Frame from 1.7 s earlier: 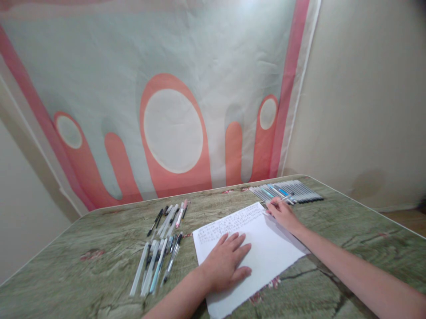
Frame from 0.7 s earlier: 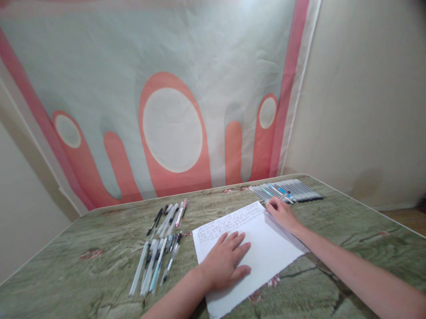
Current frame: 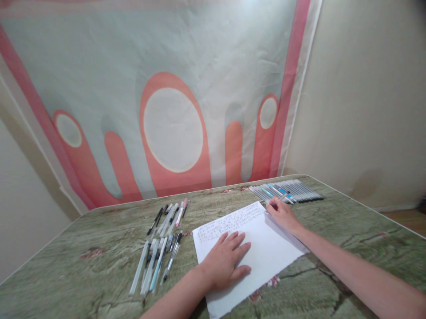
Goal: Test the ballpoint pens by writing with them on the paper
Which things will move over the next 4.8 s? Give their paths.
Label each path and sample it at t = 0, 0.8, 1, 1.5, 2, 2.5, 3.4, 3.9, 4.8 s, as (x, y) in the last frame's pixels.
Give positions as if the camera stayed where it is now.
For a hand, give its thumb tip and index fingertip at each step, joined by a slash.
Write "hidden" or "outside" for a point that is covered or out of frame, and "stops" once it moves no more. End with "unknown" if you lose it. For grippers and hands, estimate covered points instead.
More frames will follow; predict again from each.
clear pen with black grip: (280, 201) (280, 202) (283, 203) (276, 202) (280, 202) (280, 210) (255, 241) (258, 245) (255, 247)
clear pen cap: hidden hidden hidden hidden hidden (232, 214) (230, 220) (229, 222) (234, 223)
right hand: (269, 206)/(270, 209) (269, 204)/(269, 207) (269, 204)/(270, 206) (269, 204)/(270, 204) (271, 202)/(271, 202) (271, 205)/(263, 202) (254, 243)/(245, 237) (254, 243)/(244, 238) (251, 246)/(241, 240)

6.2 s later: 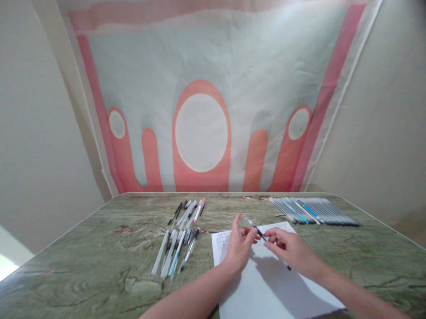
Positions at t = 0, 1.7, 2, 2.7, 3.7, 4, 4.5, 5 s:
clear pen with black grip: (270, 244) (271, 209) (277, 215) stops
clear pen with black grip and black end: (189, 251) (189, 251) (189, 251) (190, 257) (198, 243) (201, 211) (196, 205) (197, 205)
left hand: (256, 230)/(243, 216) (222, 234)/(223, 234) (185, 237)/(189, 236) (190, 250)/(192, 248) (203, 233)/(203, 226) (197, 203)/(200, 201) (188, 197)/(190, 194) (191, 197)/(193, 194)
right hand: (267, 242)/(264, 237) (261, 212)/(264, 214) (213, 245)/(211, 247) (201, 269)/(202, 270) (224, 252)/(222, 248) (223, 243)/(221, 244) (222, 237)/(219, 237) (221, 236)/(220, 237)

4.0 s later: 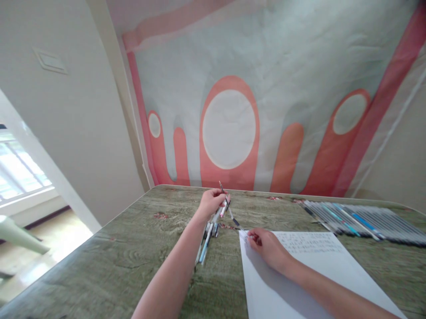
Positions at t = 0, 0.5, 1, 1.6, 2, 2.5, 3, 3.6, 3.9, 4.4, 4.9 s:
clear pen with black grip and black end: (228, 205) (224, 199) (225, 199) (226, 198) (231, 198) (249, 221) (249, 222) (248, 223) (248, 222) (246, 225) (246, 227)
left hand: (225, 197)/(228, 195) (217, 191)/(218, 187) (220, 191)/(221, 188) (222, 190)/(223, 188) (232, 196)/(232, 195) (223, 219)/(221, 219) (219, 234)/(219, 226) (223, 223)/(227, 217) (225, 207)/(228, 199) (225, 206)/(229, 201) (226, 209)/(230, 203)
right hand: (251, 239)/(249, 240) (251, 232)/(248, 232) (250, 232)/(248, 232) (251, 232)/(248, 232) (252, 230)/(250, 229) (253, 229)/(251, 227) (253, 229)/(250, 228) (252, 229)/(250, 228) (253, 229)/(250, 228) (251, 232)/(249, 232) (251, 234)/(249, 233)

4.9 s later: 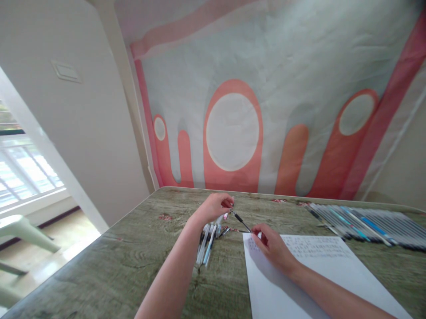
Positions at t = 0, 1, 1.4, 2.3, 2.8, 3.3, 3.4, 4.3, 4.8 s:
white sheet of paper with writing: (313, 276) (313, 276) (313, 276) (313, 276) (313, 276) (317, 278) (326, 284) (364, 292) (371, 293)
clear pen with black grip and black end: (250, 229) (253, 224) (252, 223) (255, 216) (286, 206) (338, 184) (332, 189) (361, 288) (386, 284)
left hand: (230, 211)/(234, 205) (233, 217)/(236, 211) (230, 214)/(235, 208) (234, 212)/(238, 208) (262, 233)/(263, 204) outside/(338, 294) outside/(345, 300) outside/(325, 297) outside/(329, 294)
right hand: (255, 236)/(253, 235) (262, 227)/(257, 225) (262, 226)/(259, 235) (267, 220)/(265, 221) (284, 202)/(274, 201) (327, 181)/(320, 172) (321, 185)/(312, 177) (351, 298)/(338, 267) (375, 291)/(356, 263)

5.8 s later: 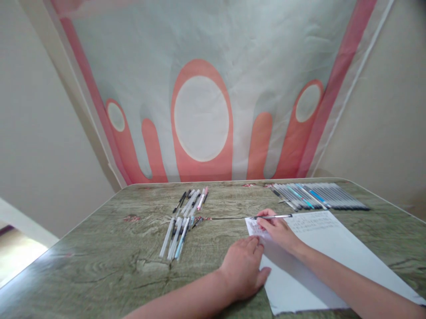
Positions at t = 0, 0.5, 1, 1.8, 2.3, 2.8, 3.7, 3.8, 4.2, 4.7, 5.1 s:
clear pen with black grip and black end: (272, 216) (266, 210) stops
left hand: (273, 273)/(265, 250) (272, 272)/(265, 251) (266, 264)/(256, 236) stops
right hand: (259, 218)/(259, 218) (252, 210)/(251, 214) (252, 213)/(254, 218) stops

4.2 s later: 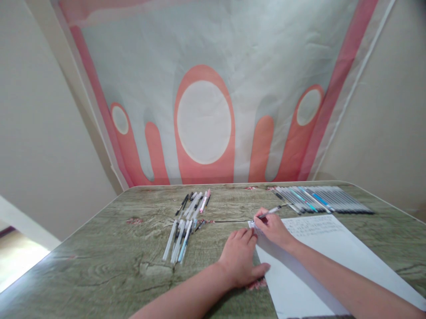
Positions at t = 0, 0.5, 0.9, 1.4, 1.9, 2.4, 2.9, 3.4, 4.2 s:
clear pen with black grip and black end: (268, 213) (268, 213) (269, 212) (269, 217) (269, 220) (261, 230) (257, 235) (254, 239) (249, 236)
clear pen cap with black clip: (202, 223) (202, 223) (202, 223) (202, 223) (216, 219) (231, 214) stops
right hand: (256, 219)/(256, 222) (256, 219)/(256, 223) (256, 216)/(256, 221) (256, 219)/(254, 217) (258, 216)/(254, 213) (257, 231)/(250, 225) (254, 238)/(244, 231) (251, 237)/(242, 232) (247, 237)/(240, 230)

